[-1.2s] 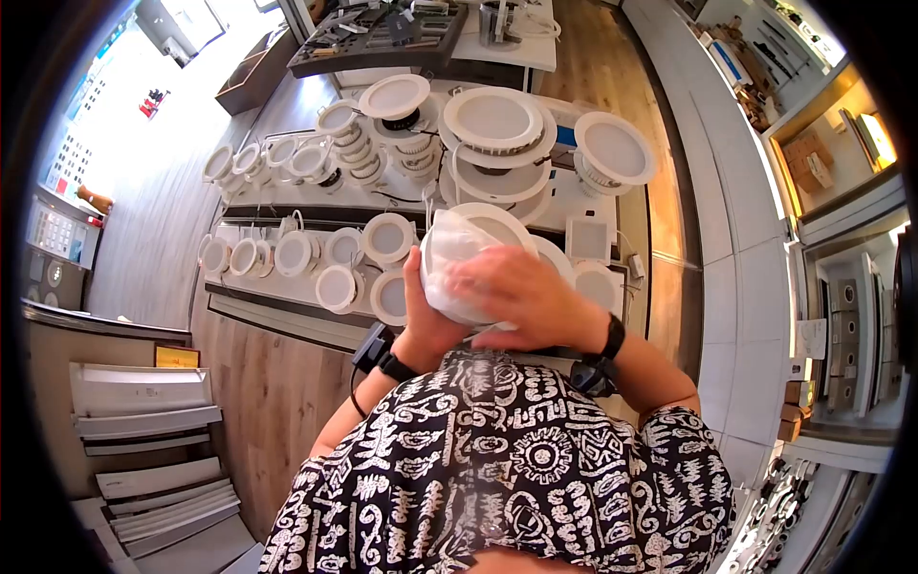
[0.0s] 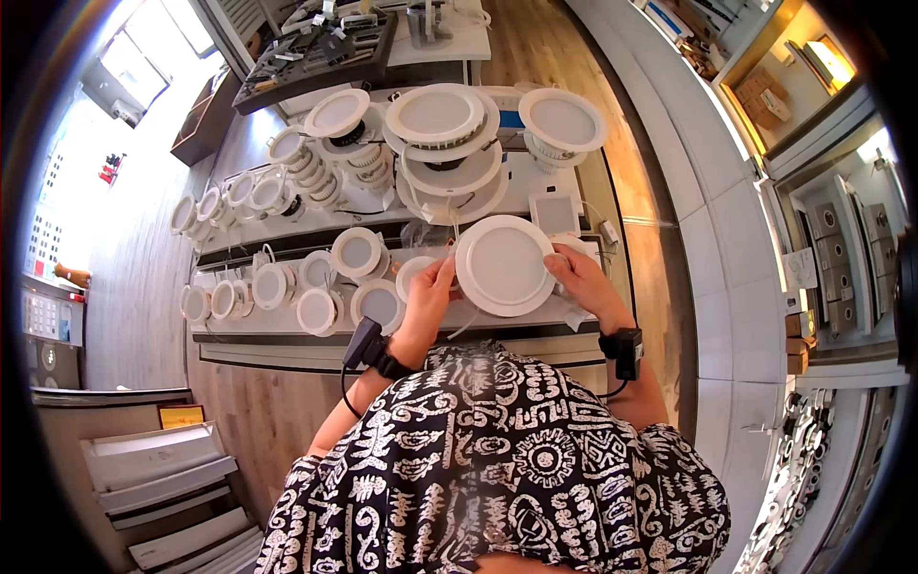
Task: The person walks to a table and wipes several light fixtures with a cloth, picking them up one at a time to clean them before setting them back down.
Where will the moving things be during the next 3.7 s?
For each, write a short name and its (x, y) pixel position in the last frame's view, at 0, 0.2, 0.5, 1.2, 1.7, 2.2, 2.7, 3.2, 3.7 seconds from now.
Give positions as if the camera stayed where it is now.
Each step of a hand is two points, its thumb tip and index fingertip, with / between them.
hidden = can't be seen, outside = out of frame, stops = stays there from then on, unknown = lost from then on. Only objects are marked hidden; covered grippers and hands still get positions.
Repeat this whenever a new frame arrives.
large white round downlight with frosted face: (561, 122) (561, 122) (561, 122) (614, 97) (512, 218) (477, 252) (452, 253) (488, 269) (508, 310)
white wiping cloth: (574, 310) (580, 267) (585, 210) (612, 155) (579, 317) (509, 232) (501, 269) (456, 233) (531, 193)
left hand: (453, 259)/(468, 261) (470, 275)/(468, 269) (470, 279)/(459, 251) (463, 267)/(463, 246) (466, 272)/(473, 216) (444, 296)/(444, 245) (421, 298)/(424, 246) (442, 305)/(445, 255) (464, 324)/(464, 270)
right hand: (547, 260)/(543, 250) (541, 258)/(547, 249) (583, 170)/(581, 176) (639, 137)/(622, 132) (591, 253)/(573, 230) (492, 341)/(479, 266) (480, 350)/(467, 288) (495, 295)/(458, 271) (545, 257)/(519, 208)

